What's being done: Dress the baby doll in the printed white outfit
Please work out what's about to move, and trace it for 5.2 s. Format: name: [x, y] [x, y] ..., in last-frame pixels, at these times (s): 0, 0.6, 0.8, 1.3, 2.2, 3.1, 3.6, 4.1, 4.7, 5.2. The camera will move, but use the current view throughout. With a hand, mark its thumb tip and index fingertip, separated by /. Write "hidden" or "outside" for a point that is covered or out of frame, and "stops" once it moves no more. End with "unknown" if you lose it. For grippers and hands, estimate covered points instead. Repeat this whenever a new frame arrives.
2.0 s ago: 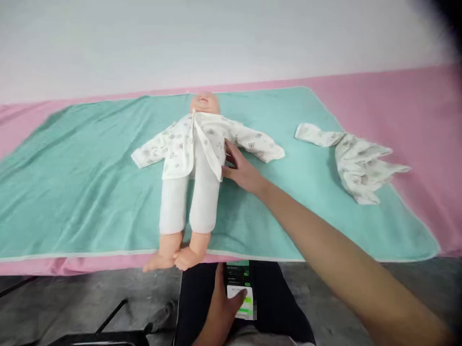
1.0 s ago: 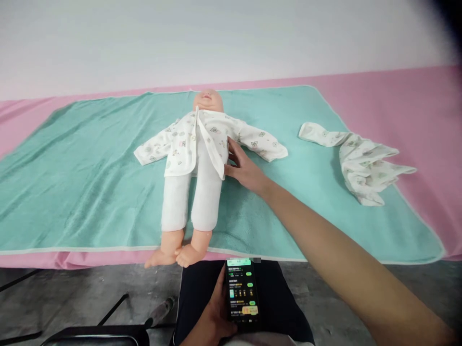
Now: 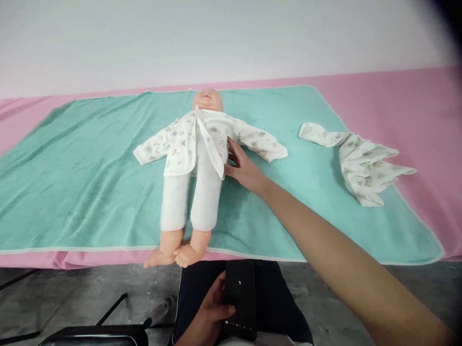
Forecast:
black smartphone: [240, 298] [241, 294] [241, 294] [240, 297] [236, 296] [229, 294] [229, 293] [232, 282] [226, 299] [229, 299]
left hand: [233, 313]/[235, 269] [241, 318]/[233, 271] [242, 324]/[226, 264] [240, 310]/[236, 272] [224, 264]/[237, 259] [224, 266]/[236, 269] [222, 263]/[241, 266] [216, 265]/[232, 267] [216, 265]/[243, 274] [219, 269]/[243, 277]

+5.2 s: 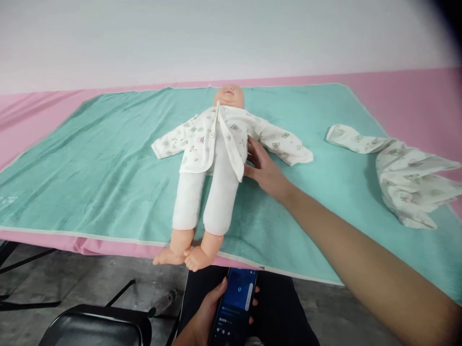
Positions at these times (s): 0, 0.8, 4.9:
left hand: [227, 273]/[252, 285] [228, 274]/[253, 286] [208, 224]/[224, 229]

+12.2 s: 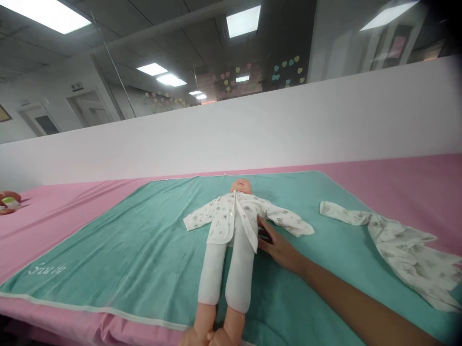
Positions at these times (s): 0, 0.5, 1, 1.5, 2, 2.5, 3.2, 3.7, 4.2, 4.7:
white printed baby jacket: [236, 217] [233, 217] [226, 219] [231, 224] [235, 220] [232, 220] stops
right hand: [257, 239]/[256, 215] [254, 246]/[255, 241] [232, 240]/[225, 232] [236, 210]/[242, 210] [237, 193]/[244, 199] [239, 194]/[244, 196] [240, 196]/[243, 195] [240, 196]/[242, 195] [237, 197]/[235, 199] [237, 197]/[238, 194]

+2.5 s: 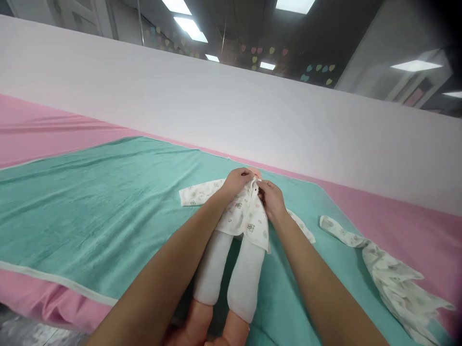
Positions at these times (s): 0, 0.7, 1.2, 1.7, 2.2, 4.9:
white printed baby pants: [393, 281] [393, 281] [393, 281] [393, 281] [393, 281] outside
left hand: [253, 177]/[254, 180] [253, 179]/[253, 182] [252, 179]/[253, 181] [254, 180]/[250, 180] [253, 180]/[251, 178] outside
right hand: [258, 182]/[259, 186] [258, 185]/[259, 185] [258, 185]/[259, 185] [255, 185]/[250, 186] [253, 185]/[254, 182] outside

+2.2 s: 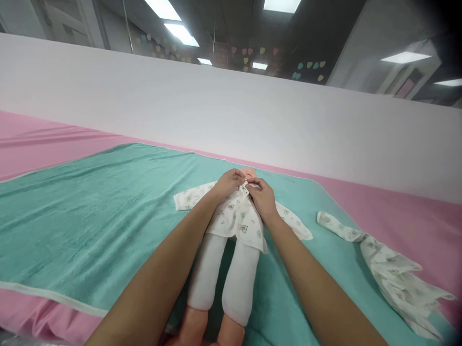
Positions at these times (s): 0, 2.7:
white printed baby pants: [391, 276] outside
left hand: [246, 180]/[244, 178] outside
right hand: [247, 185]/[248, 182] outside

